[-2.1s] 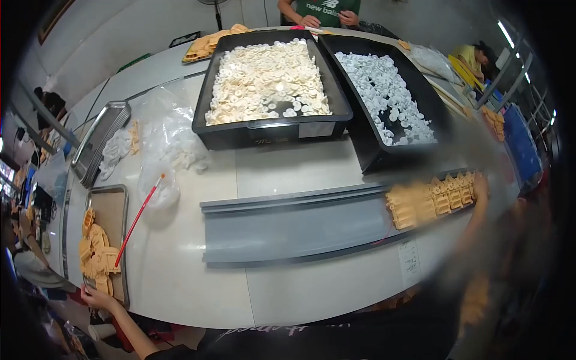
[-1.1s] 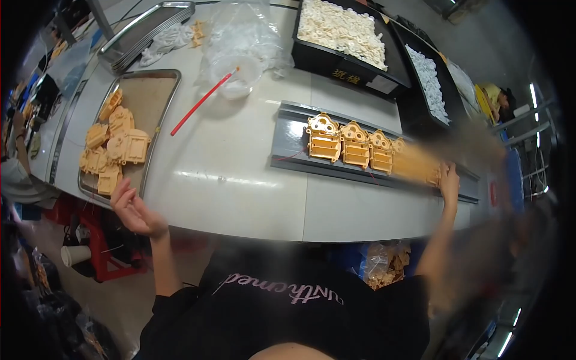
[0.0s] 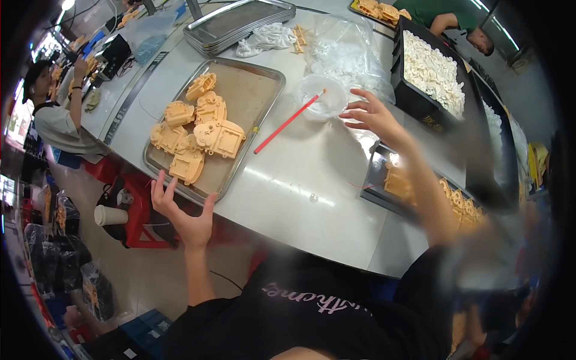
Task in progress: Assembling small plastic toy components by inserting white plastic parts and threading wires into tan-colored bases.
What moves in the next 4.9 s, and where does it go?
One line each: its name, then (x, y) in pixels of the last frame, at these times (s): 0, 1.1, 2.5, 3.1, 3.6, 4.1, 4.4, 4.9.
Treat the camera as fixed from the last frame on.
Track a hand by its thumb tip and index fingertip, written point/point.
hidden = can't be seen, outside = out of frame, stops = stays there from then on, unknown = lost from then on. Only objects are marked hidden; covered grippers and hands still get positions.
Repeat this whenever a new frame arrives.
handful of white plastic gears: hidden (357, 89) (353, 143) (355, 165) (357, 170) (357, 171) (357, 170) (362, 177)
white plastic gear: hidden hidden hidden hidden (412, 153) (404, 164) stops
left hand: (210, 193)/(175, 178) (238, 203)/(192, 178) (338, 130)/(370, 144) (345, 140)/(366, 143) (352, 149)/(370, 150) (353, 149)/(372, 151) (352, 147)/(373, 153) (359, 154)/(381, 159)
right hand: (350, 110)/(350, 92) (352, 83)/(351, 74) (352, 152)/(354, 138) (357, 182)/(359, 163) (415, 157)/(418, 152) (408, 173)/(409, 167) (410, 174)/(409, 168) (387, 187)/(388, 172)

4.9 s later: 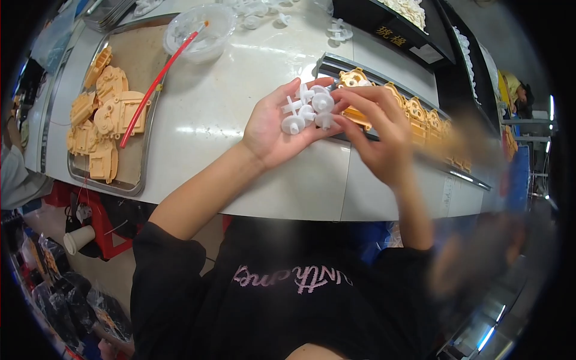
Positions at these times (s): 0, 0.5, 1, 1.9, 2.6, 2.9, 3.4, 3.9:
handful of white plastic gears: (308, 109) (304, 111) (304, 116) (296, 126) (313, 141) (315, 150) (310, 154) (372, 168)
white plastic gear: hidden (407, 86) (395, 99) stops
white plastic gear: hidden hidden hidden hidden (333, 129) (335, 139) (435, 120) (429, 119)
left hand: (297, 80)/(330, 82) (296, 84)/(328, 79) (297, 86)/(330, 86) (293, 98)/(323, 97) (318, 110)/(354, 118) (323, 120)/(353, 129) (322, 120)/(351, 130) (387, 137)/(404, 151)
right hand: (345, 117)/(343, 96) (413, 94)/(415, 90) (403, 109)/(402, 105) (429, 118)/(432, 116) (375, 146)/(379, 128) (349, 152)/(351, 131) (437, 128)/(439, 127) (437, 129)/(439, 128)

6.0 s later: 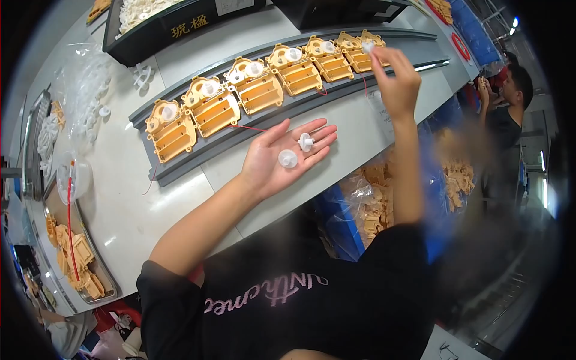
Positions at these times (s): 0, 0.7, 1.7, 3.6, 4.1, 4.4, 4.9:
white plastic gear: (368, 47) (349, 41) (349, 41) hidden hidden hidden hidden
white plastic gear: (306, 141) (304, 141) (375, 37) hidden hidden hidden hidden
handful of white gears with metal shafts: hidden hidden hidden hidden outside outside (176, 161)
left hand: (286, 117)/(324, 123) (283, 116)/(321, 120) (284, 115)/(323, 120) (121, 162)/(124, 152) (115, 159)/(120, 151) (119, 157)/(130, 145) (141, 128)/(191, 105)
right hand: (369, 62)/(368, 55) (335, 115)/(327, 99) (378, 43)/(379, 42) outside outside outside (201, 152)/(170, 149)

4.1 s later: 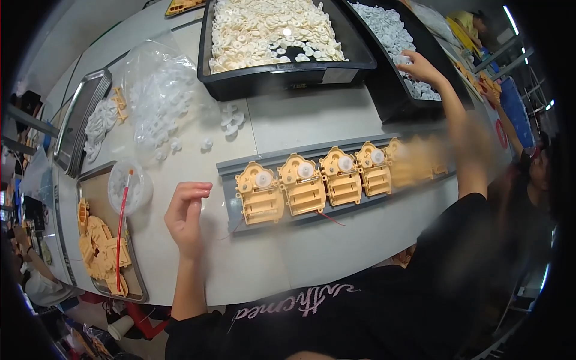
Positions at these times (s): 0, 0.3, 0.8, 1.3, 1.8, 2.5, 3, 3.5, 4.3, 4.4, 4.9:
handful of white gears with metal shafts: (405, 61) (409, 56) (275, 237) (241, 233) (237, 219) (217, 212) (221, 213) (225, 214) (222, 215) stops
left hand: (197, 200)/(205, 194) (214, 212)/(227, 202) (248, 197)/(300, 193) (226, 197)/(246, 189) (222, 196)/(240, 185) (202, 192)/(215, 175) unknown
right hand: (396, 66)/(400, 60) (402, 62)/(403, 56) (302, 239)/(278, 230) (257, 232)/(230, 227) (262, 219)/(250, 216) (265, 168)/(262, 164) (267, 173)/(264, 170) (249, 202)/(236, 199) (307, 151)/(301, 146) (309, 154)/(304, 147) (307, 167)/(305, 163)

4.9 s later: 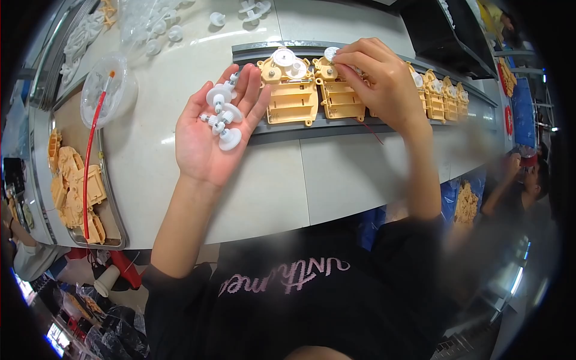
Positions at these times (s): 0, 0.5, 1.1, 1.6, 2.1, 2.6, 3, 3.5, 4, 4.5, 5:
handful of white gears with metal shafts: (223, 114) (233, 117) (235, 126) (234, 127) (234, 127) (232, 127) (246, 145) (253, 162) (252, 165) (256, 165) (261, 165)
white gear with metal shaft: hidden hidden (309, 31) (373, 56) (378, 60) stops
white gear with metal shaft: hidden hidden (239, 100) (238, 101) (237, 102) (236, 100) (260, 110) (288, 109) (406, 65) (406, 67) (411, 70)
left hand: (208, 86)/(233, 65) (211, 83)/(243, 65) (220, 85)/(255, 67) unknown
right hand: (344, 67)/(342, 62) (320, 79)/(308, 63) (332, 42)/(329, 30) (383, 68)/(383, 59) (387, 73)/(386, 68) (388, 74)/(385, 61) (281, 113)/(272, 94) (317, 111)/(316, 101) (412, 74)/(418, 72) (410, 79)/(415, 77) (425, 90)/(429, 80)

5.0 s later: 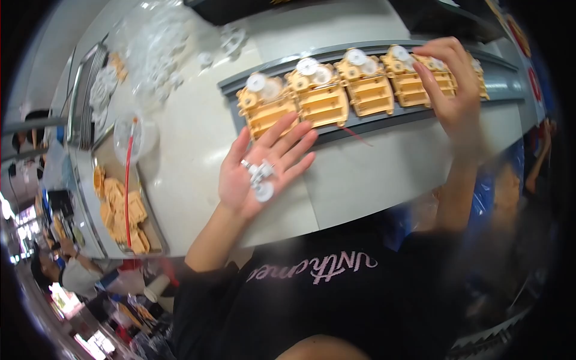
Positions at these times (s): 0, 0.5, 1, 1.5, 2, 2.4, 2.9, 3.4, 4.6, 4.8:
handful of white gears with metal shafts: (260, 179) (270, 180) (342, 187) (406, 152) (410, 147) (413, 146) (405, 156) (405, 154) hidden hidden
white gear with metal shaft: hidden (275, 166) (452, 52) (428, 51) (427, 53) (433, 54) stops
white gear with metal shaft: hidden hidden hidden (412, 149) (416, 143) (420, 141) (422, 145) (424, 154) (452, 53) (455, 56)
left hand: (240, 125)/(292, 112) (250, 130)/(300, 115) (344, 147)/(366, 150) (405, 123)/(427, 139) (408, 118)/(433, 133) (412, 110)/(437, 127) (413, 118)/(433, 126) (409, 111)/(433, 121) unknown
right hand: (413, 72)/(414, 59) (293, 176)/(292, 164) (454, 63)/(456, 57) (434, 64)/(437, 60) (434, 68)/(436, 63) (454, 112)/(455, 92) (425, 156)/(430, 140) (432, 159)/(430, 146) (460, 64)/(459, 59) (463, 67)/(460, 60)

